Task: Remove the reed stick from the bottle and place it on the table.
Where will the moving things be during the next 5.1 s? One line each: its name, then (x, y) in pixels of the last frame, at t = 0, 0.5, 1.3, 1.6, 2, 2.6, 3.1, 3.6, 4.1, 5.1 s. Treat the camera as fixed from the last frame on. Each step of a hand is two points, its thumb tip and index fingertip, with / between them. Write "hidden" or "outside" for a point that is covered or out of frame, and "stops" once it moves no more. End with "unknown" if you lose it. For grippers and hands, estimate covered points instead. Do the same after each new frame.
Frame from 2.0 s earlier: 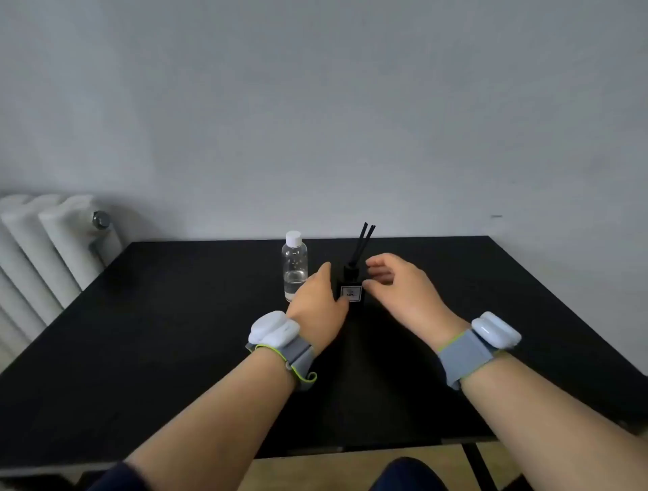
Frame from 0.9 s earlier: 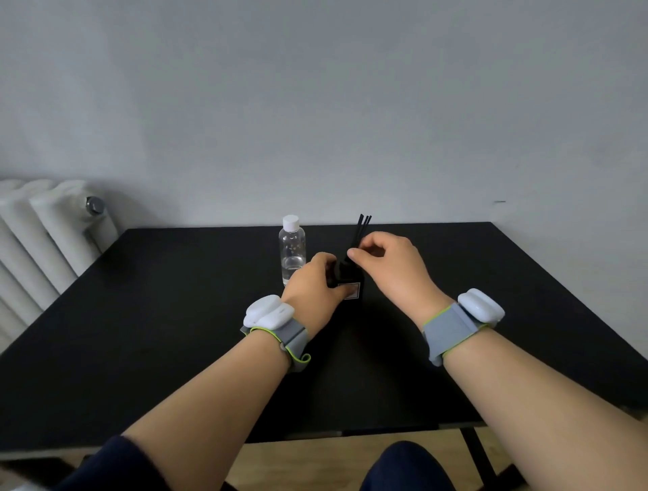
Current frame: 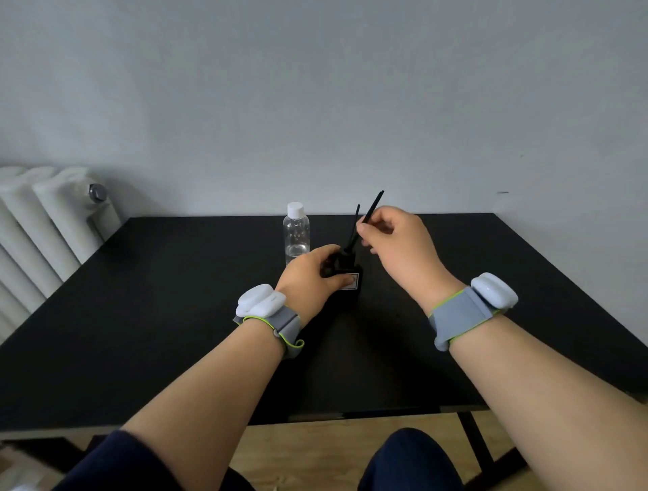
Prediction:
pair of black reed sticks: (364, 222) (388, 232) (379, 274) (381, 285) stops
pair of black reed sticks: (355, 225) (355, 225) (355, 225) (355, 225) (354, 231) (362, 210) (391, 249) (390, 272) (389, 274) (399, 290)
left hand: (352, 279)/(343, 246) (352, 278)/(341, 245) (352, 279)/(340, 245) (352, 279)/(343, 246) (354, 278)/(341, 245) (352, 279)/(341, 246) (352, 280)/(340, 248) (352, 280)/(341, 247) (352, 279)/(341, 247) (352, 279)/(346, 263)
right hand: (360, 223)/(360, 229) (387, 222)/(383, 225) (376, 266)/(375, 257) (372, 239)/(368, 237) (348, 238)/(351, 243) (362, 207)/(366, 215) (387, 236)/(389, 241) (389, 261)/(386, 262) (386, 253)/(386, 256) (333, 249)/(353, 249)

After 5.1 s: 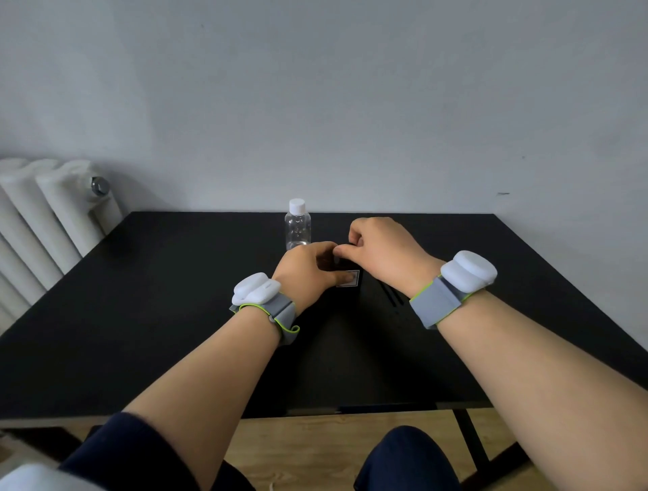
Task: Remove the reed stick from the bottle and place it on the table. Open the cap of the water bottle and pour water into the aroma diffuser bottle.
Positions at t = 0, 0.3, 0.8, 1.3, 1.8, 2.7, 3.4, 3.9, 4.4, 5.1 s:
black diffuser cap: (347, 256) (348, 254) (348, 254) (348, 254) (350, 252) (350, 250) (384, 254) (379, 291) (381, 287) (380, 295)
left hand: (352, 276)/(346, 260) (353, 276)/(350, 255) (353, 276)/(348, 251) (353, 277)/(350, 253) (353, 277)/(347, 252) (352, 276)/(345, 246) (350, 275)/(336, 240) (343, 282)/(323, 244) (300, 242)/(280, 231) (313, 237)/(295, 217)
right hand: (334, 246)/(353, 246) (340, 250)/(345, 246) (343, 249)/(349, 245) (345, 250)/(343, 240) (345, 251)/(346, 243) (346, 251)/(347, 244) (374, 257)/(365, 250) (375, 291)/(374, 276) (373, 273)/(374, 261) (371, 229)/(359, 223)

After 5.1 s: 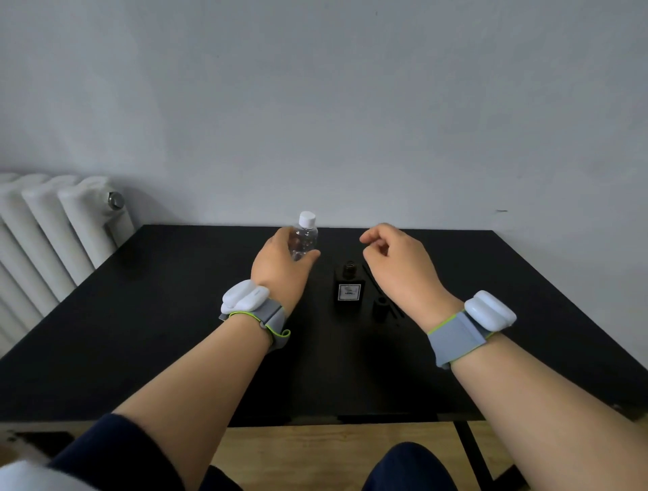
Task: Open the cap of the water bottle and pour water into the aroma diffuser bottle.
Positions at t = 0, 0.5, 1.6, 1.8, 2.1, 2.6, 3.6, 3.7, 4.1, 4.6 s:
small clear water bottle: (302, 244) (323, 249) (330, 254) (333, 254) (332, 254) (330, 254) (317, 248) (317, 249) (313, 251) (309, 250)
white bottle cap: (307, 219) (346, 228) (357, 234) (361, 236) (361, 234) (359, 236) (406, 278) (405, 279) (403, 284) hidden
left hand: (316, 250)/(300, 231) (338, 258)/(330, 225) (344, 264)/(336, 240) (346, 265)/(338, 239) (345, 263)/(338, 238) (342, 264)/(335, 239) (329, 257)/(318, 236) (327, 258)/(316, 237) (323, 260)/(315, 240) (317, 262)/(313, 235)
right hand: (372, 244)/(361, 238) (339, 216)/(351, 229) (355, 221)/(359, 225) (356, 223)/(365, 233) (354, 214)/(364, 230) (354, 228)/(359, 235) (406, 274)/(406, 268) (405, 275)/(406, 269) (393, 266)/(396, 258) (352, 286)/(359, 253)

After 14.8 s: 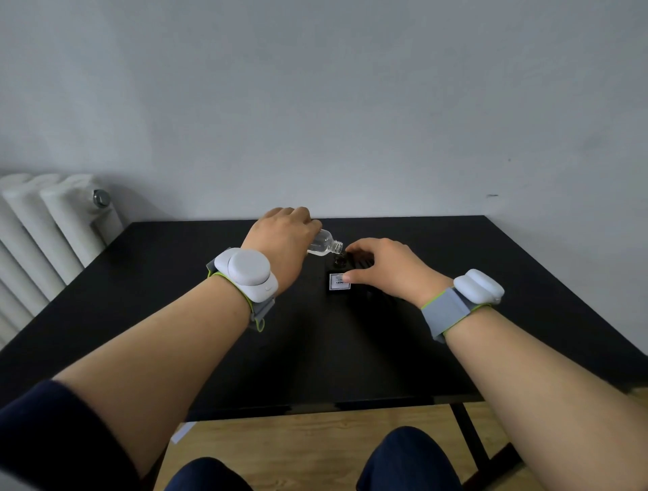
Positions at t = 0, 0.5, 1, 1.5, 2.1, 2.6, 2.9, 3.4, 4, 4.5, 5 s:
small clear water bottle: (310, 238) (311, 235) (312, 232) (313, 230) (314, 231) (316, 229) (316, 228) (318, 226) (322, 222) (327, 218) (330, 216)
left hand: (299, 243)/(315, 225) (301, 238)/(319, 220) (302, 232)/(318, 220) (303, 232)/(319, 221) (302, 232)/(320, 221) (303, 230)/(323, 219) (301, 231)/(319, 227) (307, 232)/(325, 228) (317, 227)/(328, 229) (333, 219)/(337, 229) (332, 221)/(344, 226)

